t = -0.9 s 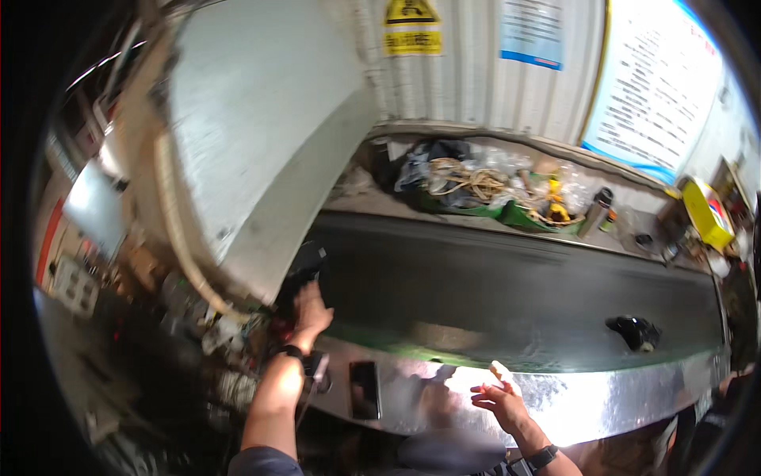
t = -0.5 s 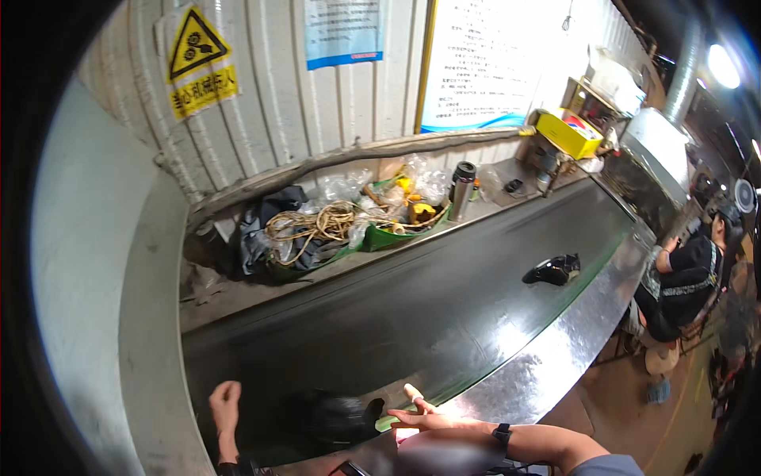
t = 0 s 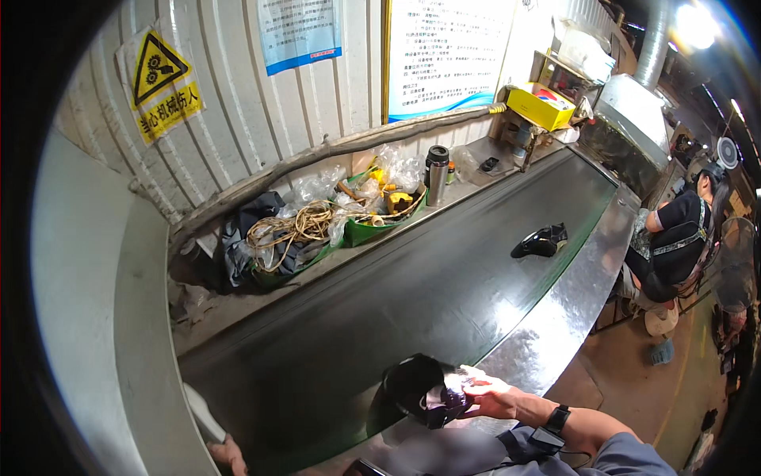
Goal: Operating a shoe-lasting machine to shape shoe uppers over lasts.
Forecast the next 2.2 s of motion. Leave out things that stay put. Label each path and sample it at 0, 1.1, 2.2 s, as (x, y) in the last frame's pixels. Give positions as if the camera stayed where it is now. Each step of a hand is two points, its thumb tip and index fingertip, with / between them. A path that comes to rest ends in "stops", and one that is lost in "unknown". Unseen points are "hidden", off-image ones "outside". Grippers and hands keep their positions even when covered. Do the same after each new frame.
black shoe upper on a last: (426, 390) (470, 422) outside
left hand: (225, 435)/(209, 439) (430, 402)/(431, 405) outside
right hand: (468, 389)/(457, 377) (519, 450)/(510, 446) (487, 466)/(468, 454)

